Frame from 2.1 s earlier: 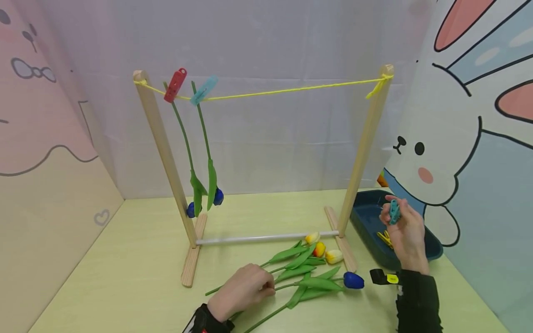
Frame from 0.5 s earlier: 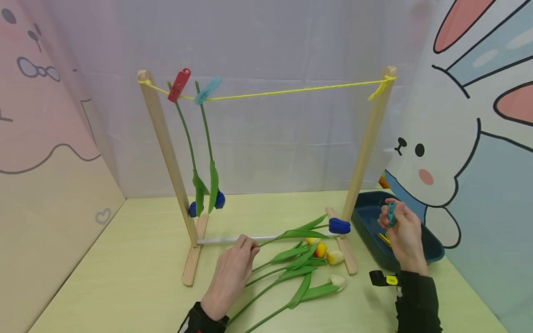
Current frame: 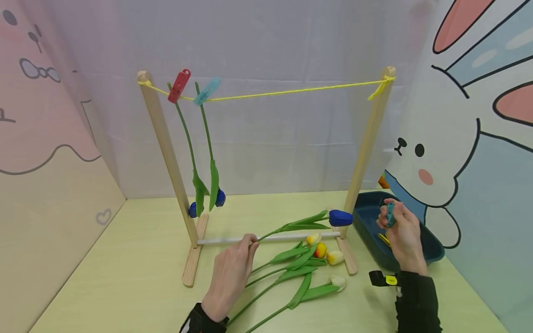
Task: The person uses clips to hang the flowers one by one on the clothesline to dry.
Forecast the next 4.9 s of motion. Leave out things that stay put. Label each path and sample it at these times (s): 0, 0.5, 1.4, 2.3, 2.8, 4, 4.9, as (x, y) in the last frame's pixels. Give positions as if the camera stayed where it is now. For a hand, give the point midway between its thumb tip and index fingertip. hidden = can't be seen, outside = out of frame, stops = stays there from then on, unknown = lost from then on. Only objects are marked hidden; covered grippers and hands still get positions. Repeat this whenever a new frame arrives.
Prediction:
blue tulip: (277, 231) (281, 235) (266, 227) (248, 228) (243, 226) (232, 206) (239, 181)
teal clip: (391, 215) (389, 214) (385, 215) (383, 215) (381, 214) (362, 201) (328, 170)
left hand: (257, 245) (256, 242) (246, 232) (225, 237) (227, 232) (229, 212) (236, 183)
right hand: (389, 202) (388, 202) (382, 203) (380, 203) (379, 203) (361, 197) (331, 162)

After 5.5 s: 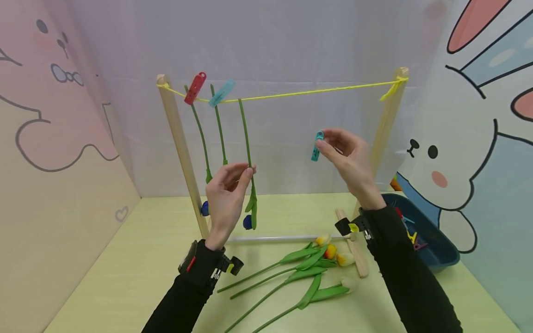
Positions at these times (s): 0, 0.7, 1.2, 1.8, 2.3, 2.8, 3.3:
blue tulip: (250, 166) (249, 158) (249, 153) stops
teal clip: (317, 146) (294, 117) (277, 92) (257, 86) (249, 89) (247, 92) (248, 93)
left hand: (249, 170) (249, 160) (249, 154) (249, 152) stops
right hand: (318, 141) (299, 111) (285, 83) (264, 76) (255, 79) stops

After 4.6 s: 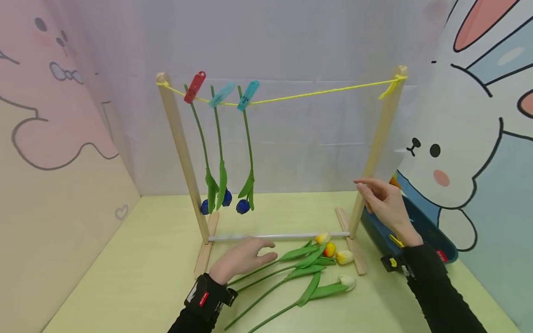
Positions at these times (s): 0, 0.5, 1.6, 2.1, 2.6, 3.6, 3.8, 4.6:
yellow clip: (396, 241) (396, 241) (396, 241) (396, 239) (396, 237) (389, 207) (382, 203) (363, 206)
left hand: (276, 252) (268, 268) stops
right hand: (359, 187) (399, 213) (390, 242) unknown

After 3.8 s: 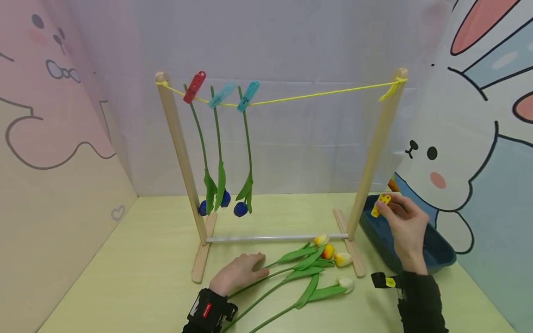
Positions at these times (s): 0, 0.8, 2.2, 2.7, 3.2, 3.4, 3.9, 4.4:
yellow clip: (381, 205) (362, 207) (359, 210) (360, 210) (362, 209) (361, 209) (363, 210) (368, 209)
yellow and white tulip: (291, 268) (291, 268) (289, 262) (288, 246) (276, 229) (282, 228) (279, 225) (263, 216)
left hand: (267, 266) (269, 274) (271, 267) (270, 252) (267, 240) (266, 238) (263, 230) (248, 220)
right hand: (379, 201) (365, 198) (362, 200) (362, 201) (363, 200) (363, 200) (364, 200) (370, 199)

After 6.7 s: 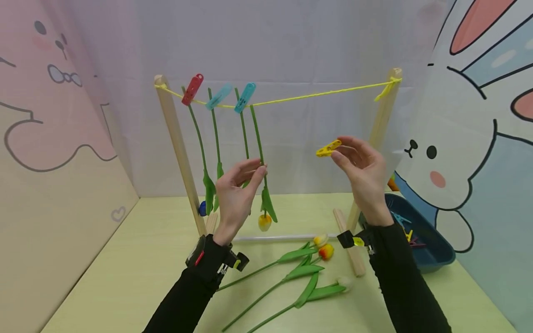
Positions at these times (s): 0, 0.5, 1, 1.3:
yellow clip: (328, 148) (308, 114) (289, 89) hidden
yellow and white tulip: (262, 166) (264, 161) (267, 155) hidden
left hand: (260, 168) (260, 161) (266, 151) unknown
right hand: (335, 146) (316, 104) (298, 71) unknown

